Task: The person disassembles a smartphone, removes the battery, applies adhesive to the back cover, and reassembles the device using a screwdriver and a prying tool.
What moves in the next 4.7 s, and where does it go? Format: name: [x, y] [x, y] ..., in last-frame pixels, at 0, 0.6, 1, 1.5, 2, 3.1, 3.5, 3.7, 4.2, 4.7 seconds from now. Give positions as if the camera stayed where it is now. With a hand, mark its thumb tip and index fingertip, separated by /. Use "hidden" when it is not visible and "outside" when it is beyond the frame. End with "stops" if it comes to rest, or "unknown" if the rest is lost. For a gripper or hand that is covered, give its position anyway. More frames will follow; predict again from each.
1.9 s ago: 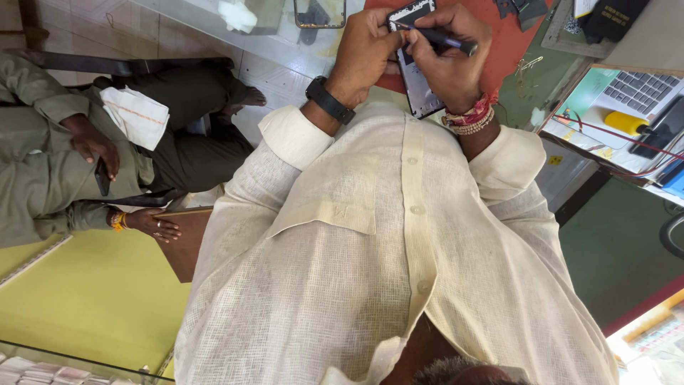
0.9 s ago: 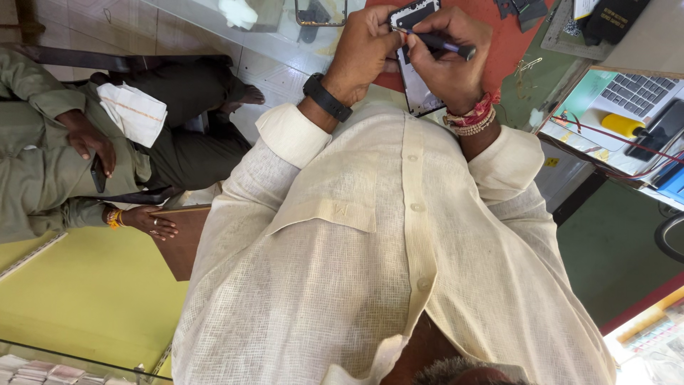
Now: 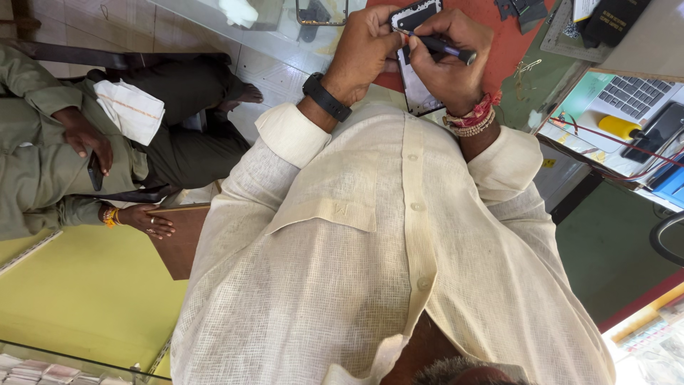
left hand: [406, 35]/[415, 17] [411, 32]/[418, 19] [411, 34]/[417, 21] [407, 32]/[417, 19] [406, 30]/[414, 25] [408, 30]/[415, 24] [408, 31]/[416, 25] [408, 31]/[415, 22] [407, 45]/[415, 25] [383, 14]/[402, 20]

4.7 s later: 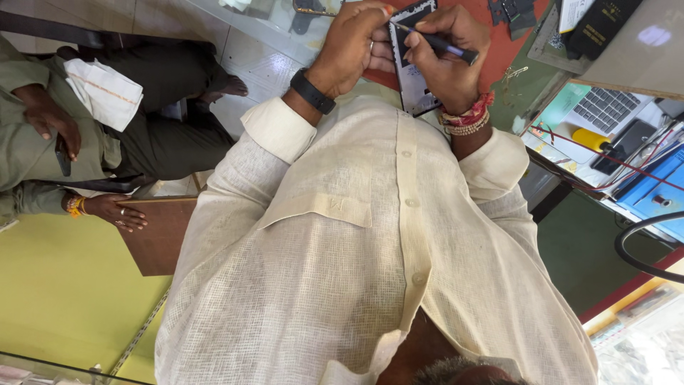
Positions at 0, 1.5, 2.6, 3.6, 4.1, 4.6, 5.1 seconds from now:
black and purple precision screwdriver: [440, 45] [448, 78] [434, 42] [433, 40] [432, 39] [437, 36] [429, 43]
right hand: [413, 34]/[425, 30] [417, 69]/[429, 66] [407, 28]/[419, 22] stops

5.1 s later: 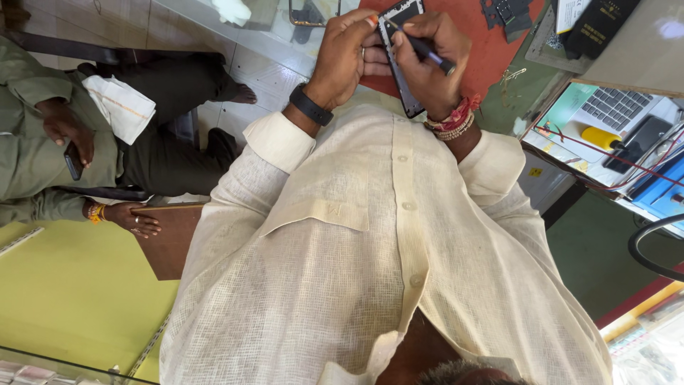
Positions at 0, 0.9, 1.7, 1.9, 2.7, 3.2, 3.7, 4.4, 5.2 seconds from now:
opened smartphone frame: [415, 56] [415, 56] [413, 57] [411, 61] [411, 58] [410, 56] [412, 60] [413, 63] [412, 69]
black and purple precision screwdriver: [425, 50] [424, 57] [459, 32] [413, 24] [470, 56] [465, 23] [434, 42] [433, 50] [430, 86]
right hand: [402, 32]/[412, 31] [400, 36]/[412, 34] [439, 14]/[430, 11] [407, 15]/outside [463, 13]/[460, 29] [454, 22]/[438, 19] [406, 31]/[412, 25] [405, 39]/[407, 37] [402, 72]/[407, 74]

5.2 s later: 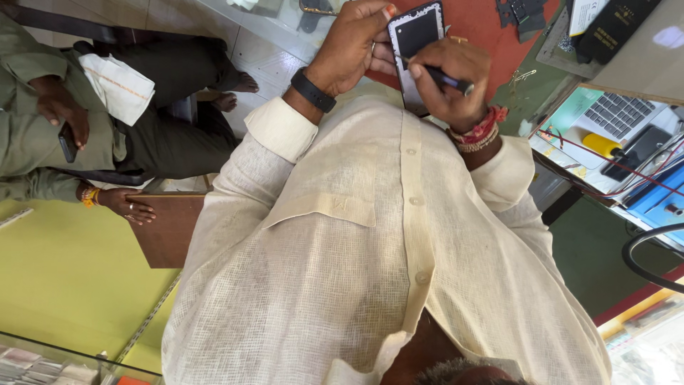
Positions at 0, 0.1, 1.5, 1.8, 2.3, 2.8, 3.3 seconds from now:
opened smartphone frame: [422, 60] [423, 62] [394, 16] stops
black and purple precision screwdriver: [441, 77] [443, 86] [455, 55] [445, 57] [437, 61] stops
left hand: [388, 7]/[403, 20] [390, 7]/[405, 21] [398, 20]/[392, 15] [398, 22]/[391, 19] stops
right hand: [414, 63]/[419, 64] [415, 71]/[421, 72] [427, 44]/[434, 39] [418, 47]/[423, 42] [412, 53]/[415, 47] stops

